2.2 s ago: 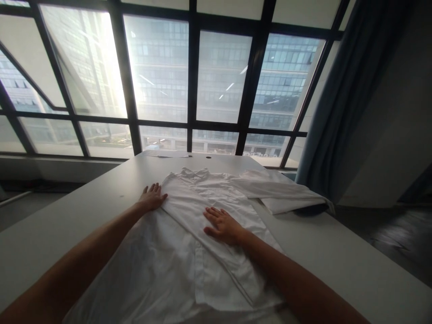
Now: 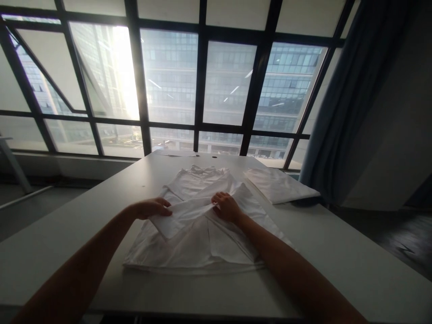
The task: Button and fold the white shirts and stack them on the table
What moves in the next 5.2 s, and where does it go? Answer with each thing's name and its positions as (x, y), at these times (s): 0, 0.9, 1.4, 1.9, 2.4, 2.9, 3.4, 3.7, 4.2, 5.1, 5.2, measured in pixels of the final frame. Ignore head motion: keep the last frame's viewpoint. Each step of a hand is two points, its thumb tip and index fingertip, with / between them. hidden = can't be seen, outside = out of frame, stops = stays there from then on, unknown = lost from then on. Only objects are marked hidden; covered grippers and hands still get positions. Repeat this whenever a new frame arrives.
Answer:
white button-up shirt: (199, 214) (203, 215) (202, 216) (209, 225) (225, 218) (230, 212) (229, 211) (231, 210) (231, 210) (205, 203) (206, 200)
left hand: (174, 216)/(173, 213) (195, 224)/(199, 209) (189, 222)/(192, 207) (184, 229)/(184, 219) (241, 182)/(231, 179) (226, 177)/(224, 179) (231, 174)/(228, 175) (230, 174)/(229, 171) (232, 197)/(230, 190) (195, 183)/(192, 178) (196, 182)/(192, 177)
right hand: (216, 207)/(213, 205) (206, 214)/(202, 203) (230, 198)/(234, 192) (236, 200)/(244, 203) (244, 196)/(245, 198) (248, 193)/(249, 196) (248, 194)/(249, 197) (250, 194)/(250, 196) (249, 191)/(247, 188) (215, 183)/(223, 176) (216, 182)/(224, 176)

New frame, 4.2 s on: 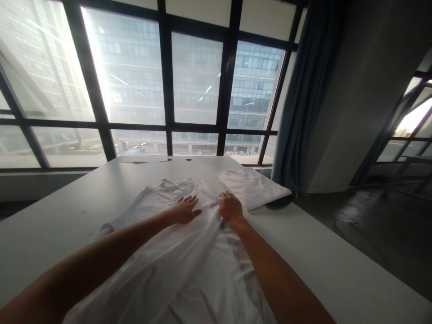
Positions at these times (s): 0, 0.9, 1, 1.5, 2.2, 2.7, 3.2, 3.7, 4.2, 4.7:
white button-up shirt: (189, 241) (153, 232) (158, 226) (159, 221) (166, 216) stops
left hand: (202, 211)/(200, 200) (159, 197)/(156, 190) (160, 195)/(157, 188) (164, 185)/(164, 182) (180, 190)/(180, 185) (175, 188)/(176, 187) (178, 200)/(176, 192) (179, 201)/(181, 193) (174, 254)/(182, 229) (174, 231)/(180, 212)
right hand: (220, 201)/(219, 196) (183, 194)/(194, 183) (185, 192)/(195, 183) (184, 183)/(189, 178) (182, 188)/(182, 182) (175, 196)/(182, 189) (185, 194)/(193, 187) (191, 191)/(195, 185) (180, 205)/(185, 196) (181, 210)/(183, 201)

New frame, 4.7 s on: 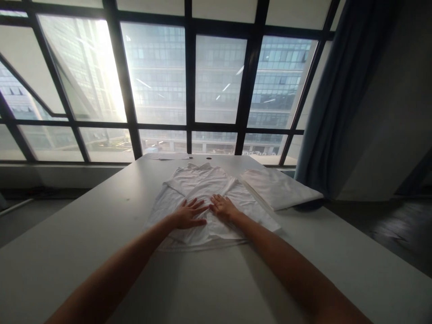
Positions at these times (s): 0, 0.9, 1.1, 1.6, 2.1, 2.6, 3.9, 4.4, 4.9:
white button-up shirt: (205, 202) (207, 210) (206, 210) (217, 210) (219, 209) (208, 210) (204, 210) (206, 225) (209, 242)
left hand: (206, 223)/(210, 207) (156, 222)/(148, 222) (159, 215)/(156, 215) (201, 225)/(205, 221) (202, 221)/(202, 221) (200, 233)/(200, 219) (202, 234)/(205, 224) (197, 228)/(200, 218) (198, 217)/(204, 216)
right hand: (209, 204)/(210, 197) (259, 217)/(265, 211) (260, 217)/(264, 211) (263, 218)/(263, 211) (263, 214)/(261, 209) (225, 217)/(221, 210) (216, 231)/(215, 217) (217, 229)/(216, 216) (217, 233)/(218, 230)

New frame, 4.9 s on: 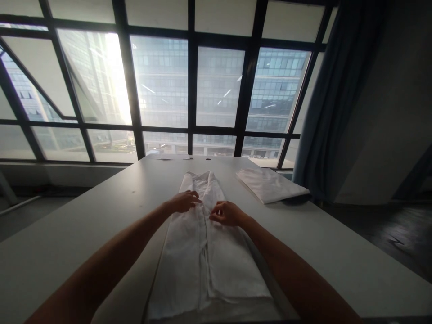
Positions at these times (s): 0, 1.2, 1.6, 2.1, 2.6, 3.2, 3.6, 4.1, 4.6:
white button-up shirt: (204, 225) (203, 221) (203, 221) (207, 216) (211, 210) (208, 205) stops
left hand: (196, 206)/(200, 205) (195, 193)/(194, 188) (192, 184)/(191, 181) unknown
right hand: (211, 217)/(213, 216) (188, 256)/(181, 227) (188, 257)/(181, 227) (207, 221)/(203, 203) (208, 225)/(204, 205) (207, 223)/(204, 205) (206, 222)/(204, 205) (208, 221)/(206, 207) (203, 210)/(202, 200)

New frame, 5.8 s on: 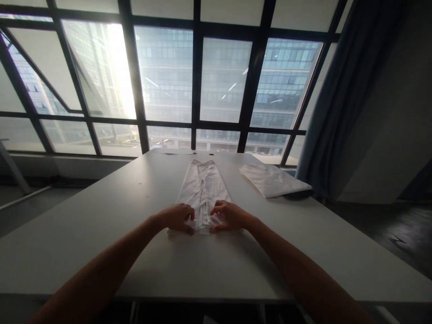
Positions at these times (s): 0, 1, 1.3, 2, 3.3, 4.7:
white button-up shirt: (203, 194) (205, 194) (205, 194) (204, 197) (204, 176) (203, 188)
left hand: (194, 232)/(193, 223) (201, 222)/(197, 225) (201, 210)/(198, 217) (195, 214)/(200, 202) (178, 171)/(182, 174) (188, 173)/(189, 172)
right hand: (213, 232)/(210, 216) (211, 225)/(216, 225) (211, 221)/(216, 224) (210, 212)/(207, 200) (237, 175)/(230, 178) unknown

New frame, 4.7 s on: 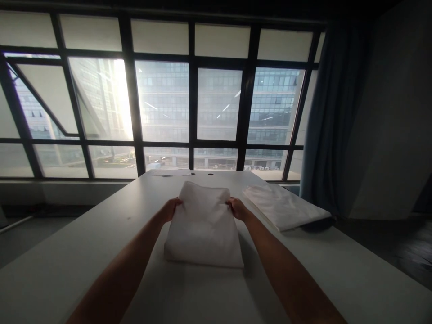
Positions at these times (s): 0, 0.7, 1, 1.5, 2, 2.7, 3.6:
white button-up shirt: (204, 223) (204, 232) stops
left hand: (185, 203)/(187, 202) (193, 215)/(192, 211) (195, 246)/(196, 232) (206, 253)/(206, 237) (188, 249)/(186, 235) (199, 249)/(196, 233) (193, 219)/(185, 213)

